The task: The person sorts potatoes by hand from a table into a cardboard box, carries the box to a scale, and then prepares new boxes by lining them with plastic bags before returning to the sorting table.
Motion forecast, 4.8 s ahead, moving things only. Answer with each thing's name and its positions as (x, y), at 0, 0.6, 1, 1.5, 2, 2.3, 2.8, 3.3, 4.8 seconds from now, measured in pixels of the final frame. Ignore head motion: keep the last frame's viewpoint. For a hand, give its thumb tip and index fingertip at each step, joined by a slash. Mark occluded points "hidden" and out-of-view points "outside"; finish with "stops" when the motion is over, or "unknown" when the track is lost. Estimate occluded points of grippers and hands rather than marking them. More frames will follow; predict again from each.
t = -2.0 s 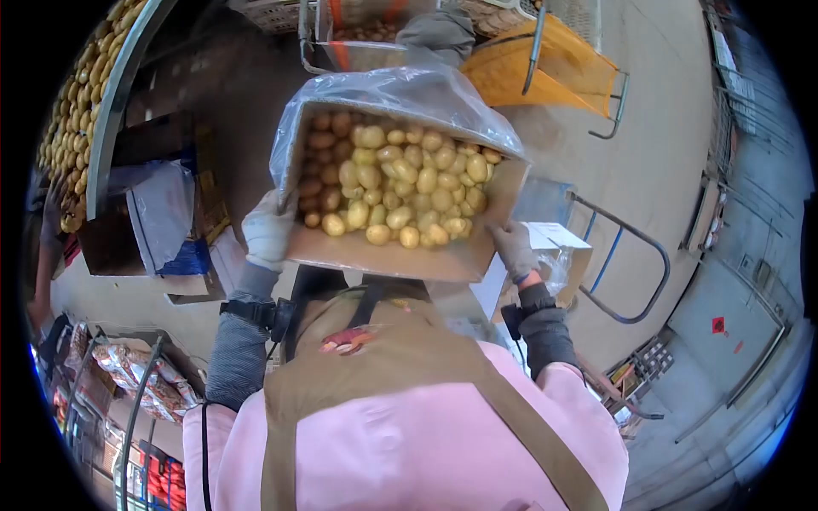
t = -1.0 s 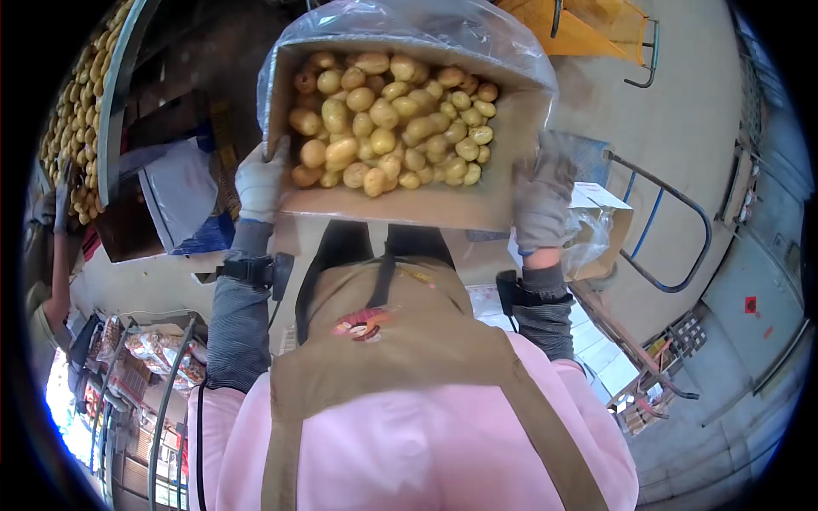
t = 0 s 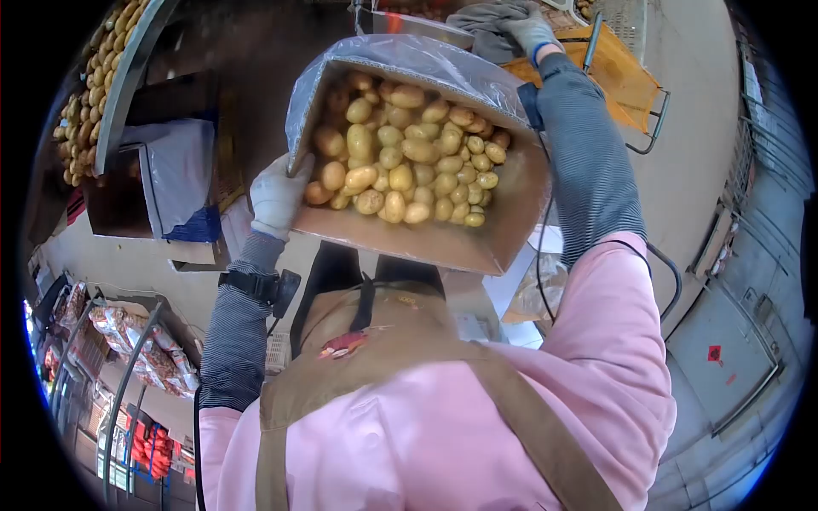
plastic-lined cardboard box of potatoes: (412, 156) (420, 151) (420, 154) (427, 158) (424, 157) (423, 161) (428, 161) (449, 173) (431, 172)
gray cloth rag: (492, 28) (371, 129) (353, 128) (396, 111) (409, 129) (399, 215) (522, 213) (562, 218) (458, 187)
left hand: (310, 159)/(301, 156) (304, 160)/(300, 155) (312, 160)/(306, 157) (315, 157)/(310, 156) (311, 158)/(307, 153) (311, 158)/(302, 157) (314, 161)/(308, 156) (334, 191)/(329, 188) (320, 178)/(315, 175)
right hand: (498, 19)/(515, 8) (398, 140)/(400, 112) (339, 153)/(333, 141) (390, 148)/(387, 140) (398, 157)/(400, 149) (427, 242)/(423, 227) (516, 210)/(538, 202) (545, 217)/(559, 200) (479, 217)/(474, 197)

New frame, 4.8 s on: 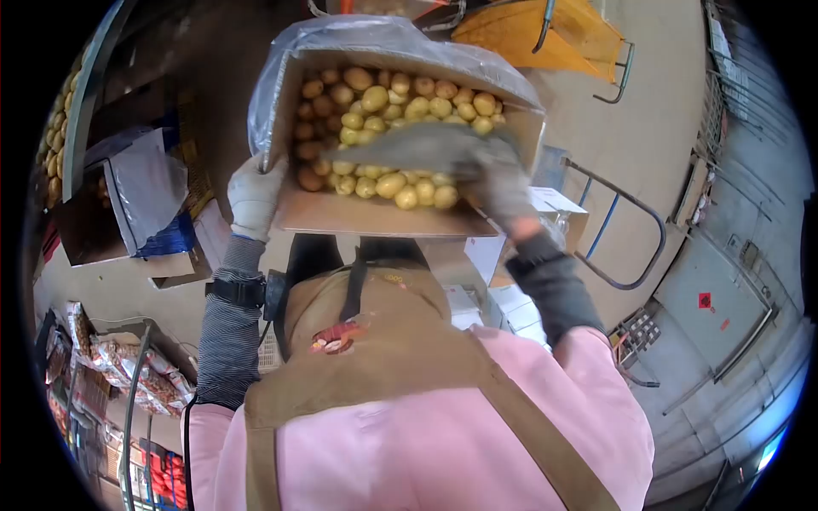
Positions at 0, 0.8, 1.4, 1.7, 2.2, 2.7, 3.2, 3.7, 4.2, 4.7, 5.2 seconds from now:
plastic-lined cardboard box of potatoes: (399, 134) (403, 140) (378, 121) (322, 100) (296, 90) (413, 133) (419, 135) (419, 134) (407, 135) (409, 139) (397, 146)
gray cloth rag: (428, 148) (402, 128) (355, 148) (355, 148) (355, 148) (355, 148) (450, 124) (482, 161) hidden hidden hidden
yellow potato: hidden hidden (470, 221) (470, 221) (505, 215) (459, 180) hidden hidden hidden hidden hidden
left hand: (286, 155)/(280, 154) (289, 152)/(286, 159) (271, 148)/(257, 144) (231, 145)/(211, 146) (216, 154)/(203, 148) (303, 146)/(281, 150) (303, 150)/(291, 154) (303, 145)/(293, 153) (293, 154)/(285, 153) (303, 147)/(298, 148) (272, 153)/(271, 157)
right hand: (454, 174)/(446, 155) (414, 154)/(411, 144) (498, 249)/(510, 237) (468, 234)/(470, 232) (509, 213)/(504, 208) (458, 213)/(472, 159) (446, 161)/(453, 133) (507, 177)/(507, 143) (491, 141)/(498, 135) (483, 134)/(491, 127) (489, 135)/(499, 127)

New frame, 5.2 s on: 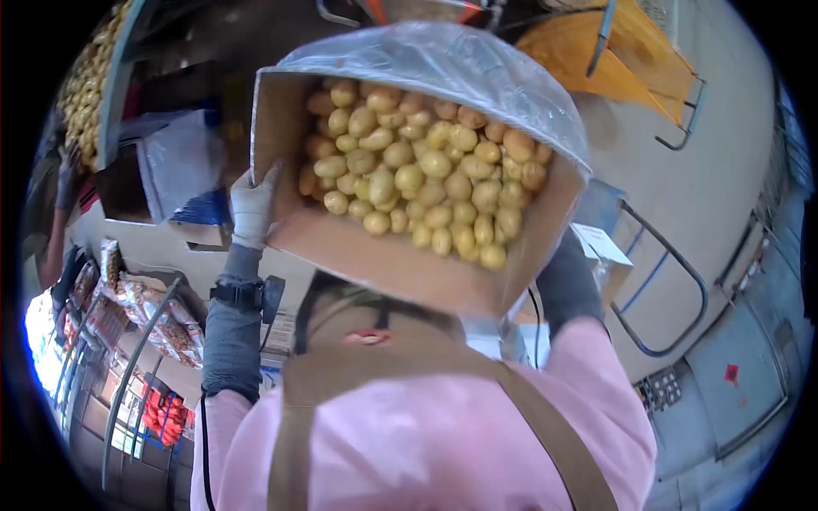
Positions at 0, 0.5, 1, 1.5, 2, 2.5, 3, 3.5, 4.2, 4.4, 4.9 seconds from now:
plastic-lined cardboard box of potatoes: (415, 172) (409, 162) (425, 161) (425, 161) (425, 161) (425, 161) (425, 161) (425, 161) (417, 160) (418, 155) (421, 163)
gray cloth rag: hidden hidden (606, 192) (643, 341) (636, 394) (606, 390) (607, 381) (639, 356) (399, 188) (480, 162) (516, 213)
yellow potato: hidden hidden hidden hidden hidden (515, 196) (550, 219) (758, 204) hidden hidden hidden
left hand: (282, 165)/(282, 167) (288, 173)/(284, 172) (370, 131)/(377, 118) (393, 120)/(387, 109) (390, 122)/(397, 111) (491, 188)/(487, 182) (535, 212)/(513, 195) (528, 32)/outside (285, 174)/(276, 153) (296, 174)/(284, 151) (297, 172)/(282, 146)
right hand: (532, 169)/(546, 162) (531, 159)/(546, 152) (613, 216)/(615, 208) (647, 394)/(668, 366) (654, 459)/(668, 433) (627, 434)/(635, 414) (633, 411)/(633, 395) (646, 376)/(665, 363) (331, 182)/(310, 154) (443, 180)/(455, 149) (508, 218)/(541, 186)

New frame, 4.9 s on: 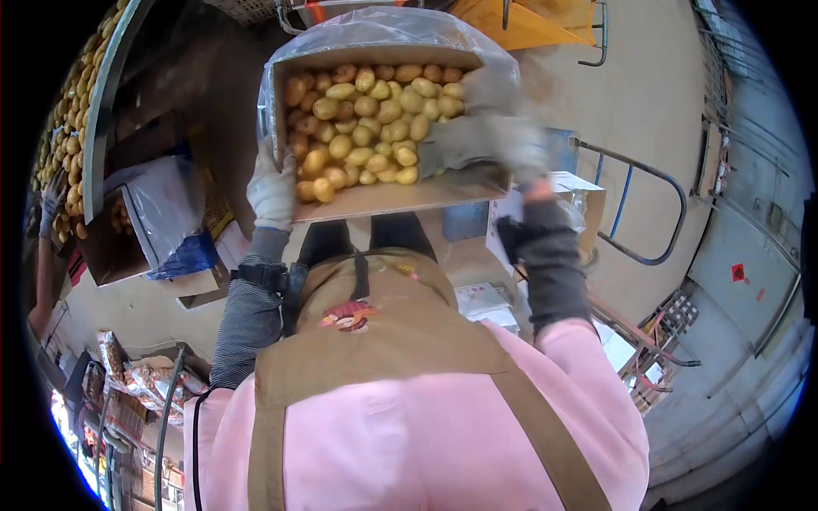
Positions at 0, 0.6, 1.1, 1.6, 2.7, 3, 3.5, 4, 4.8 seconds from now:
plastic-lined cardboard box of potatoes: (387, 125) (397, 122) (388, 125) (403, 117) (403, 119) (395, 116) (382, 118) (381, 121) (389, 117)
gray cloth rag: (476, 125) (543, 116) (523, 125) (519, 119) (531, 139) (549, 104) (370, 118) (381, 129) (439, 114)
yellow potato: hidden hidden (465, 134) (589, 73) hidden hidden hidden hidden hidden
left hand: (287, 149)/(269, 134) (306, 136)/(274, 111) (449, 138)/(449, 123) (596, 84)/(579, 58) (299, 151)/(295, 151) (294, 151)/(289, 149) (294, 156)/(286, 155) (293, 154)/(288, 154) (302, 152)/(295, 152)
right hand: (470, 116)/(485, 89) (518, 125)/(549, 101) (503, 128)/(513, 104) (505, 127)/(517, 100) (507, 131)/(511, 121) (521, 106)/(535, 81) (387, 150)/(367, 138) (412, 155)/(394, 135) (427, 151)/(423, 131)

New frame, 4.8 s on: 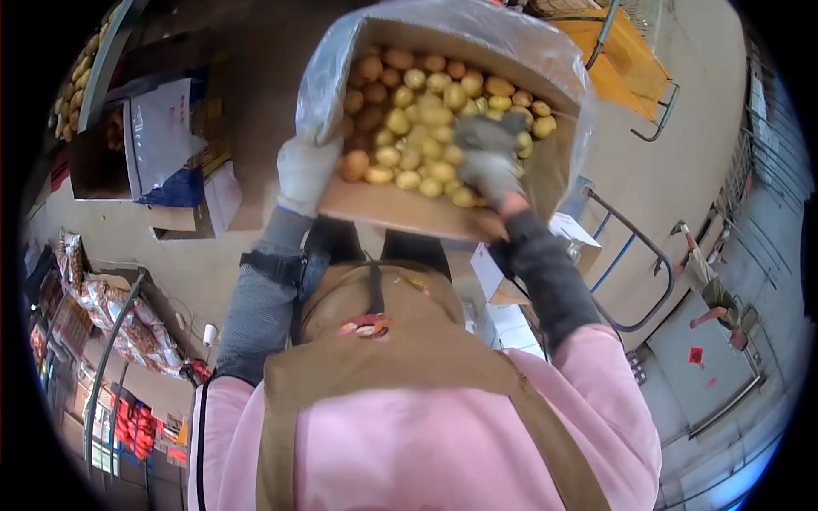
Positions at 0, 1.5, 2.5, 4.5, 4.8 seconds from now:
plastic-lined cardboard box of potatoes: (445, 125) (451, 128) (465, 118) (408, 409) (348, 509)
gray cloth rag: (488, 135) (692, 187) (549, 13) hidden hidden
yellow potato: hidden (484, 199) (503, 169) hidden hidden
left hand: (339, 130)/(329, 125) (330, 130)/(316, 125) (508, 183)/(509, 157) (448, 394)/(460, 373) outside
right hand: (463, 168)/(465, 145) (756, 227)/(761, 200) (555, 11)/outside (339, 414)/(332, 404) (259, 475)/(255, 464)

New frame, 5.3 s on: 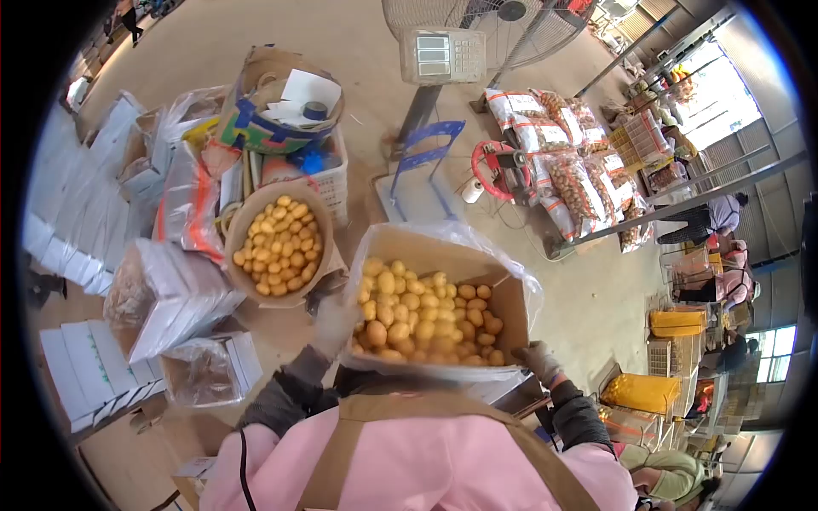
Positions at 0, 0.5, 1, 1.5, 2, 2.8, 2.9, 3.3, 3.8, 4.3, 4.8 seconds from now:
plastic-lined cardboard box of potatoes: (437, 304) (444, 186) (449, 185) (442, 185) (454, 178) hidden hidden hidden hidden hidden hidden
empty plastic-lined white box: (211, 370) (211, 370) (211, 370) (211, 370) (211, 370) (211, 370) (211, 370) (211, 360) (195, 391) (196, 402) (192, 409)
thin dark cord: hidden hidden hidden hidden (306, 351) (181, 394) (176, 392) (231, 428) (231, 428) (231, 428) hidden
left hand: (360, 309)/(357, 301) (400, 225)/(398, 217) (408, 217)/(398, 226) (476, 163)/(475, 154) (293, 395)/(281, 391) (184, 432)/(187, 422) (179, 432)/(180, 423) (225, 438)/(225, 434) (230, 409)/(237, 407) (230, 414)/(237, 421) (251, 426)/(258, 424)
right hand: (512, 348)/(514, 354) (509, 205)/(510, 208) (501, 201)/(503, 205) (502, 190)/(507, 190) (381, 251)/(373, 251) (156, 395)/(151, 393) (161, 389)/(154, 382) (235, 362)/(232, 362) (214, 403)/(212, 401) (207, 410)/(207, 409) (217, 418)/(213, 420)

